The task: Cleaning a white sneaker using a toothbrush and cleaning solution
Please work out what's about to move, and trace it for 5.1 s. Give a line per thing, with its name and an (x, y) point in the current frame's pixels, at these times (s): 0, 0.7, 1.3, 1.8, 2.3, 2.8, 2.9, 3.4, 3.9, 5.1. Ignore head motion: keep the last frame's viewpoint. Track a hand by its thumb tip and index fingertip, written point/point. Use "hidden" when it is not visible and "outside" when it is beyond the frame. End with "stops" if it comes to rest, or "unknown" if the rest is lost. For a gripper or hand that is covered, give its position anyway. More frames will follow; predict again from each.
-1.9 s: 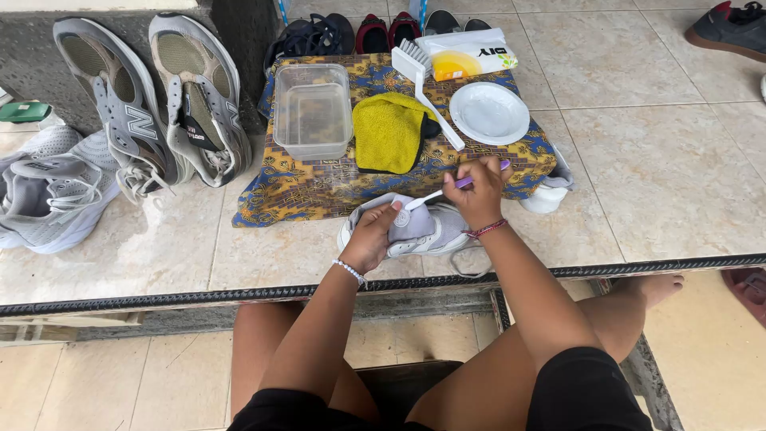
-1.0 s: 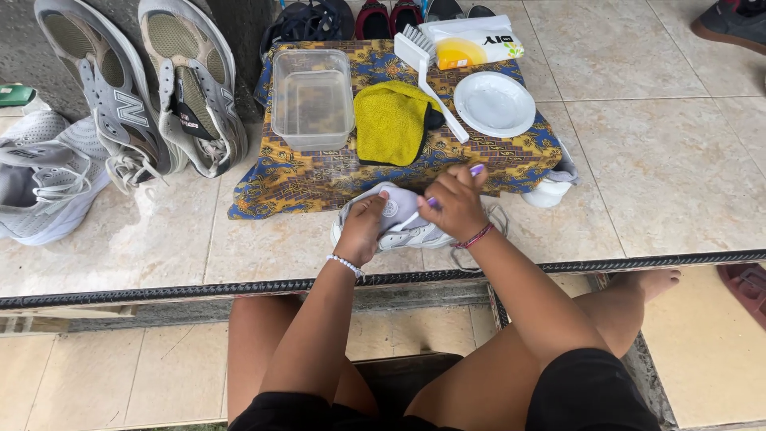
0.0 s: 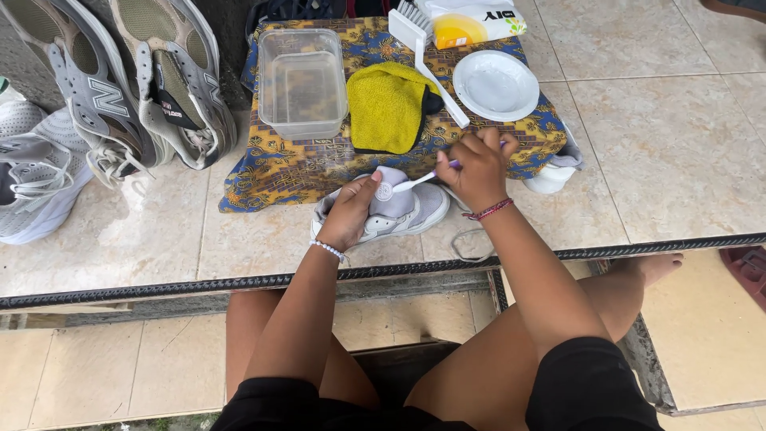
purple and white toothbrush: (448, 168) (457, 161) (455, 158) (435, 179) (444, 157) (442, 169) (440, 167) (441, 129) (366, 94) (341, 111)
left hand: (381, 172)/(397, 186) (381, 177)/(392, 187) (380, 179)/(393, 191) (383, 175)/(396, 186) (381, 176)/(395, 184) (386, 181)/(395, 185) (387, 182)/(397, 186) (386, 182)/(394, 183) (400, 192)/(400, 163) (412, 213)/(407, 176)
right hand: (437, 150)/(455, 162) (447, 144)/(466, 159) (440, 144)/(459, 153) (417, 167)/(435, 175) (432, 141)/(447, 155) (429, 154)/(445, 166) (427, 151)/(443, 164) (441, 135)/(447, 120) (385, 98)/(369, 95) (354, 117)/(340, 108)

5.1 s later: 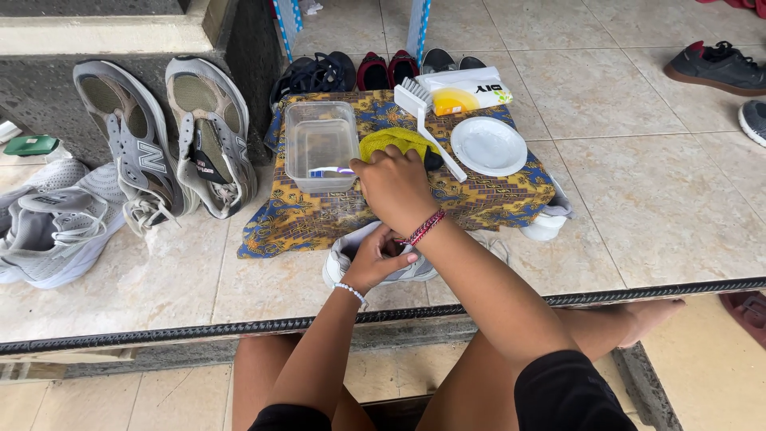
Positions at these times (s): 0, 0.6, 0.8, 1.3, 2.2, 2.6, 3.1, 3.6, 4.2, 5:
purple and white toothbrush: (354, 170) (390, 177) (418, 194) (429, 233) (437, 227) (437, 235) (435, 238) (451, 223) (437, 235) (442, 232)
left hand: (416, 259)/(411, 226) (400, 238)/(408, 237) (395, 227)/(406, 211) (392, 235)/(406, 218) (385, 228)/(398, 236) (386, 229)/(397, 247) (386, 229)/(393, 249) (386, 232)/(395, 250) (384, 232)/(398, 247) (398, 232)/(408, 244)
right hand: (365, 175)/(354, 168) (398, 184)/(402, 182) (421, 181)/(432, 207) (422, 222)/(439, 229) (438, 209)/(445, 217) (438, 219)/(442, 225) (416, 232)/(437, 240) (439, 209)/(456, 222) (419, 225)/(439, 236) (426, 219)/(446, 233)

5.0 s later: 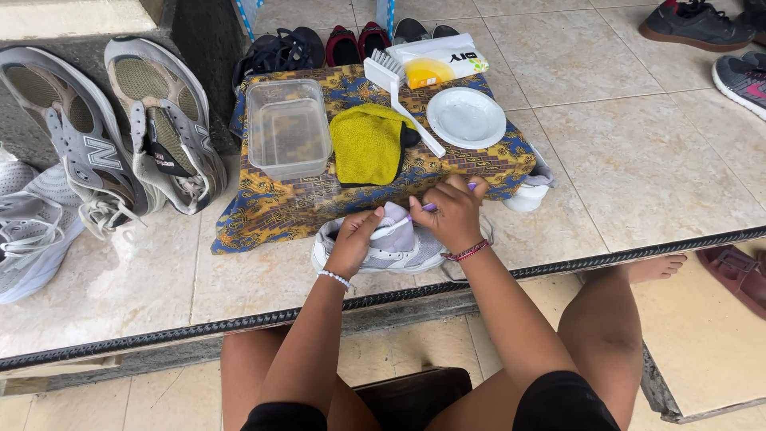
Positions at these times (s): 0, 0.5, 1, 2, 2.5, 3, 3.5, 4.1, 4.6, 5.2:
purple and white toothbrush: (425, 210) (443, 200) (432, 214) (440, 215) (441, 213) (445, 206) (418, 220) (425, 214) (425, 201) (412, 207)
left hand: (380, 212)/(391, 224) (370, 214)/(379, 235) (370, 211)/(381, 230) (375, 206)/(377, 235) (385, 223)/(385, 238) (384, 218)/(384, 234) (382, 221)/(385, 236) (385, 219)/(381, 194) stops
right hand: (407, 197)/(429, 210) (431, 186)/(448, 202) (422, 200)/(439, 213) (431, 199)/(445, 214) (432, 205)/(447, 208) (437, 189)/(454, 205) (410, 204)/(425, 219) (418, 198)/(429, 215) (425, 185)/(429, 208) (398, 204)/(418, 211)

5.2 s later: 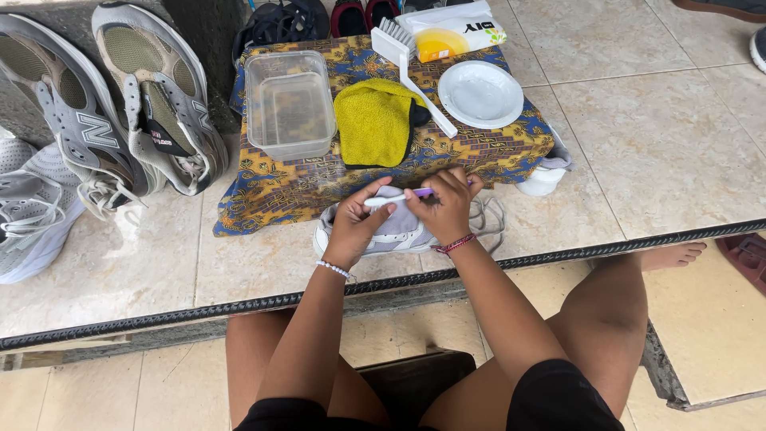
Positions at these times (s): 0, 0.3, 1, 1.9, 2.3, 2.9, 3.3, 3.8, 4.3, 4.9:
right hand: (404, 190)/(426, 197) (411, 183)/(428, 198) (416, 181)/(427, 199) (416, 177)/(428, 186) (426, 172)/(433, 192) (415, 180)/(423, 201) (411, 195)/(420, 204) (411, 200)/(429, 203) (416, 186)/(436, 195) (410, 200)/(422, 196)

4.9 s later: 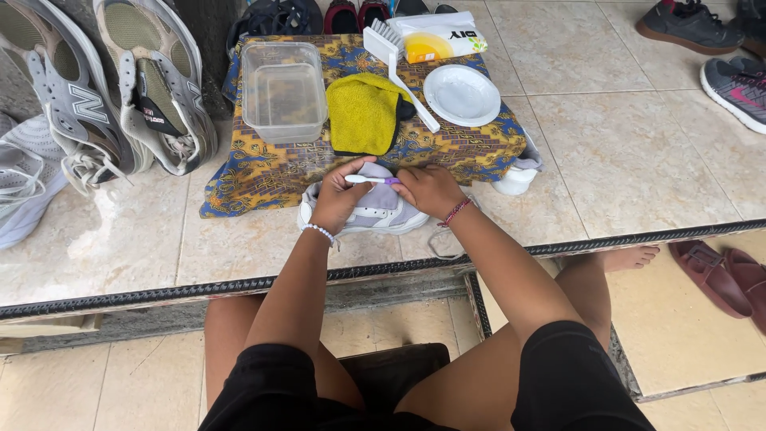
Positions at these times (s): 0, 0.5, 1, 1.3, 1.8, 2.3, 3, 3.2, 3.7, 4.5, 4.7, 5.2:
purple and white toothbrush: (395, 181) (405, 178) (406, 181) (408, 189) (404, 201) (416, 195) (417, 196) (412, 197) (413, 196) (418, 186) (416, 185) (393, 202)
left hand: (375, 184)/(372, 160) (378, 186)/(374, 161) (377, 188)/(374, 159) (360, 191)/(370, 158) (354, 188)/(368, 159) (379, 184)/(374, 159) (366, 178)/(365, 166) (367, 178)/(365, 166) (367, 177)/(365, 165) (376, 176)/(363, 202) (373, 170)/(360, 201) (382, 177)/(369, 196)
right hand: (393, 184)/(405, 182) (403, 183)/(412, 182) (405, 186)/(414, 184) (405, 192)/(413, 190) (400, 204)/(411, 198) (408, 200)/(419, 194) (409, 198)/(421, 195) (404, 200)/(418, 196) (406, 199)/(418, 195) (411, 193)/(421, 184) (412, 190)/(410, 176) (390, 206)/(390, 188)

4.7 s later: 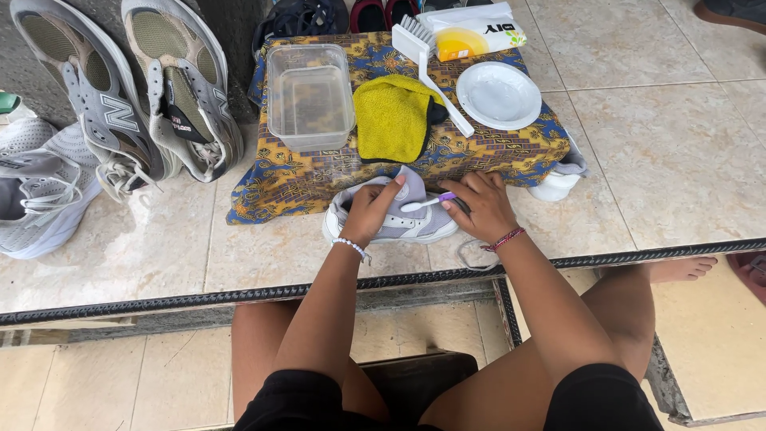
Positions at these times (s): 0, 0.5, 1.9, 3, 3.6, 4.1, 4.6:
purple and white toothbrush: (449, 196) (425, 214) (433, 115) (442, 144) (457, 188) (457, 193) (469, 184)
left hand: (404, 180)/(389, 213) (413, 189)/(399, 208) (398, 199)/(407, 195) (405, 196)/(409, 195) (404, 199)/(408, 197) (395, 195)/(401, 192) (398, 200)/(404, 195)
right hand: (445, 202)/(442, 186) (421, 220)/(421, 199) (427, 127)/(442, 120) (442, 152)/(449, 143) (444, 191)/(461, 189) (444, 195)/(461, 196) (455, 182)/(471, 191)

